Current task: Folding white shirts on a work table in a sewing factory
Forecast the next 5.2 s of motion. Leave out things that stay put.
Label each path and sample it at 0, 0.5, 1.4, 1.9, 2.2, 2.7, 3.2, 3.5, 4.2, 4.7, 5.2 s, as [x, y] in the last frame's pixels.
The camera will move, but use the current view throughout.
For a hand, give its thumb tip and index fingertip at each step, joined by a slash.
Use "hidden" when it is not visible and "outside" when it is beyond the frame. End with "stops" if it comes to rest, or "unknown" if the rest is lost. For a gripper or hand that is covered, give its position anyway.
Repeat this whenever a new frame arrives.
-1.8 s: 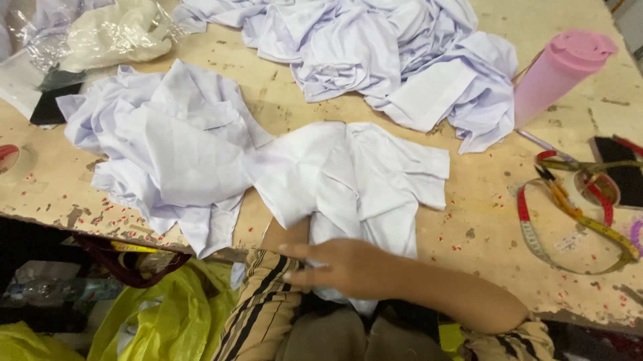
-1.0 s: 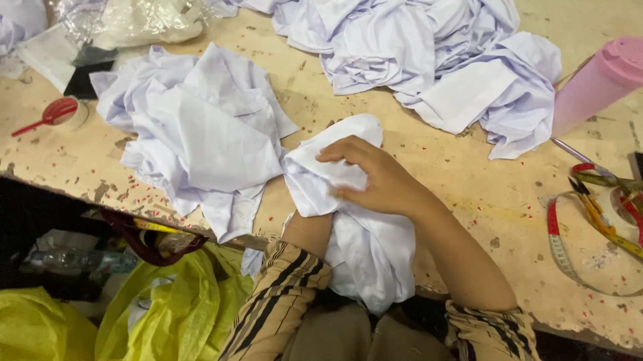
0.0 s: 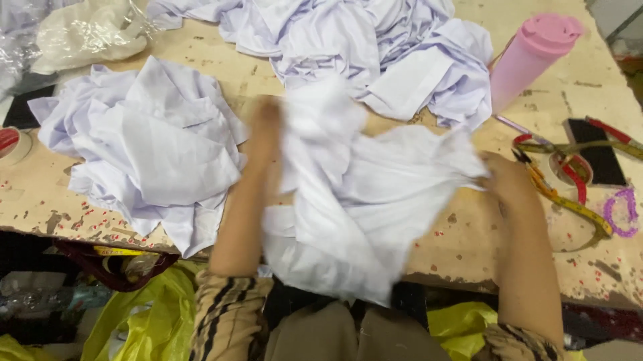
white shirt: [357, 196] [386, 158] [400, 82] [381, 146] [373, 156] [341, 157] [145, 102] [125, 140] [139, 137] stops
white shirt: [437, 75] [437, 75] [437, 75] [437, 75] [437, 75] [437, 75] [437, 75] [437, 75] [419, 102] [390, 161] [361, 192]
left hand: [287, 119]/[287, 116] [285, 124]/[277, 109] [236, 68]/[244, 67] [259, 97]/[245, 76] [306, 153]/[304, 131] [281, 142]/[266, 120] [127, 136]/[97, 108] [119, 160]/[56, 157] [347, 143]/[342, 124] [311, 144]/[324, 139] [300, 136]/[289, 128]
right hand: [473, 183]/[485, 153] [456, 137]/[460, 117] [552, 124]/[552, 97] [516, 124]/[530, 116] [466, 172]/[473, 154] [400, 112]/[417, 107] [210, 83]/[216, 53] [182, 113]/[205, 86] [363, 172]/[364, 162] [401, 160]/[404, 147] [387, 163]/[386, 150]

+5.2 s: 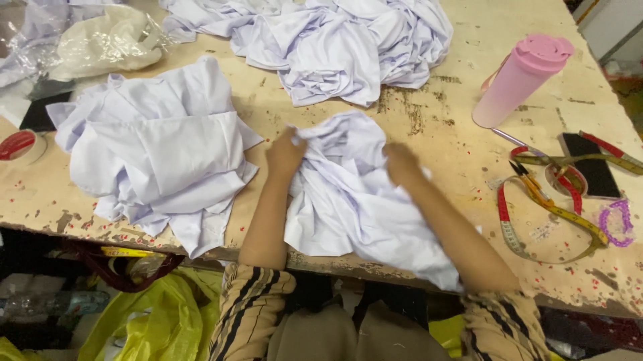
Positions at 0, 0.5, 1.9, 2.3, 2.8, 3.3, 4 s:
white shirt: [362, 196] [352, 200] [356, 236] [359, 243] [355, 232] [354, 190] [353, 198]
left hand: [304, 140]/[293, 132] [254, 106]/[252, 86] [294, 148]/[284, 114] [286, 191]/[284, 173] [275, 168]/[272, 160] [247, 102]/[253, 101] [269, 136]/[264, 130]
right hand: [387, 167]/[386, 156] [426, 176]/[424, 167] [415, 167]/[421, 144] [434, 215]/[445, 186] [447, 193]/[445, 187] [504, 125]/[493, 118] [486, 156]/[511, 134]

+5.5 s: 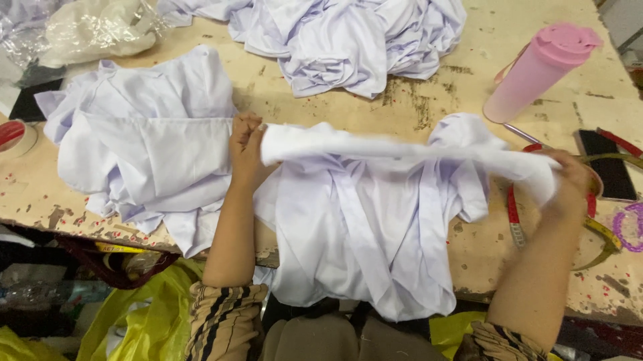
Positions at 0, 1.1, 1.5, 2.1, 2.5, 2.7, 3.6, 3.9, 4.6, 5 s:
white shirt: [367, 206] [342, 198] [395, 76] [360, 132] [368, 152] [374, 148] [370, 153] [380, 164] [391, 169] [394, 179]
left hand: [266, 127]/[260, 136] [266, 77]/[264, 73] [346, 32]/[352, 9] [334, 132]/[345, 124] [330, 144]/[331, 134] [330, 141]/[326, 136] [373, 175]/[373, 162] [382, 194]/[382, 174] [267, 130]/[265, 107] [333, 241]/[340, 221]
right hand: [528, 166]/[536, 159] [355, 225]/[384, 152] [367, 132]/[379, 116] [414, 169]/[413, 147] [427, 143]/[430, 134] [436, 172]/[451, 148] [383, 180]/[385, 144] [453, 130]/[445, 133] [565, 125]/[565, 115] [527, 144]/[531, 143]

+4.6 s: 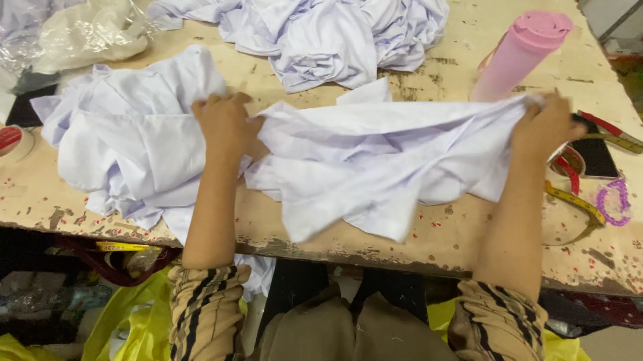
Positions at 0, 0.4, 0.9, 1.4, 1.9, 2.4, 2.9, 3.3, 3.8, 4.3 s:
white shirt: [377, 155] [381, 166] [378, 163] [373, 162] [378, 160] [378, 168] [380, 171] [381, 171] [384, 171] [382, 166]
left hand: [255, 123]/[253, 101] [325, 226]/[331, 208] [295, 167]/[297, 163] [291, 159]/[293, 157] [275, 138]/[274, 134] [256, 124]/[252, 127] [252, 122]/[244, 109] [251, 129]/[255, 117] [266, 135]/[270, 133] [262, 130]/[268, 128]
right hand: [538, 104]/[537, 95] [507, 126]/[510, 125] [501, 128]/[507, 127] [499, 130]/[502, 128] [511, 122]/[512, 119] [506, 128]/[502, 125] [520, 130]/[514, 123] [519, 138]/[518, 125] [523, 144]/[521, 133] [529, 131]/[532, 131]

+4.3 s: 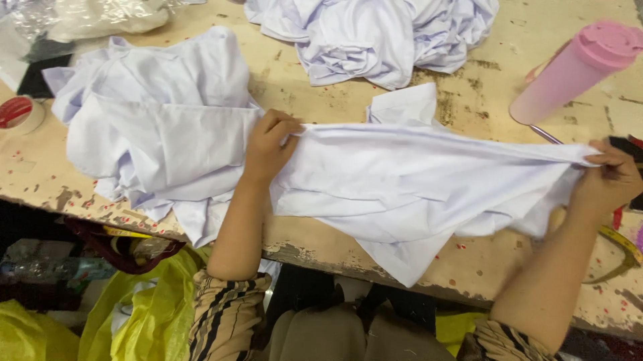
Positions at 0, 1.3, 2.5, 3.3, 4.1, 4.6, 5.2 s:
white shirt: [417, 180] [430, 186] [432, 172] [432, 180] [450, 178] [425, 180] [387, 167]
left hand: [291, 130]/[298, 129] [371, 164]/[379, 130] [391, 181]/[389, 170] [328, 137]/[321, 126] [338, 162]/[326, 142] [361, 198]/[377, 173] [378, 199]/[399, 184]
right hand: [586, 159]/[590, 159] [474, 144]/[475, 142] [403, 199]/[404, 159] [560, 152]/[563, 141] [578, 153]/[586, 142] [494, 173]/[506, 151] [478, 161]/[479, 139]

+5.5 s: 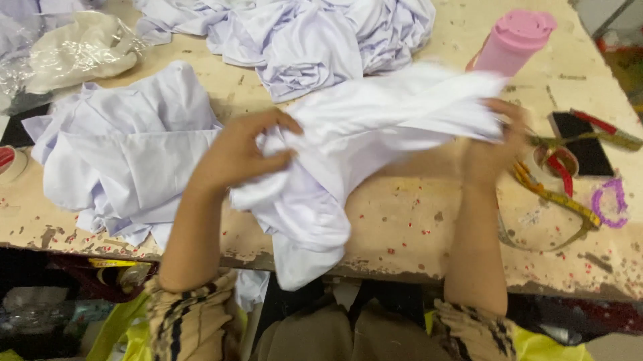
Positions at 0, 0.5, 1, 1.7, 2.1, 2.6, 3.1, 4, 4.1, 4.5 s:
white shirt: [342, 150] [341, 168] [340, 152] [364, 144] [369, 159] [363, 160] [367, 165] [369, 172] [364, 173] [362, 173]
left hand: [291, 158]/[297, 132] [274, 180]/[259, 155] [247, 130]/[237, 139] [266, 116]/[253, 112] [307, 159]/[288, 168] [299, 149]/[287, 137] [335, 178]/[334, 172] [330, 175]/[330, 165] [316, 164]/[312, 146] [319, 164]/[320, 157]
right hand: [447, 128]/[448, 112] [414, 190]/[419, 166] [425, 140]/[423, 130] [467, 123]/[469, 122] [404, 152]/[408, 134] [403, 148]/[396, 143] [399, 174]/[389, 148] [358, 172]/[360, 170] [363, 165]/[364, 164] [345, 177]/[345, 174]

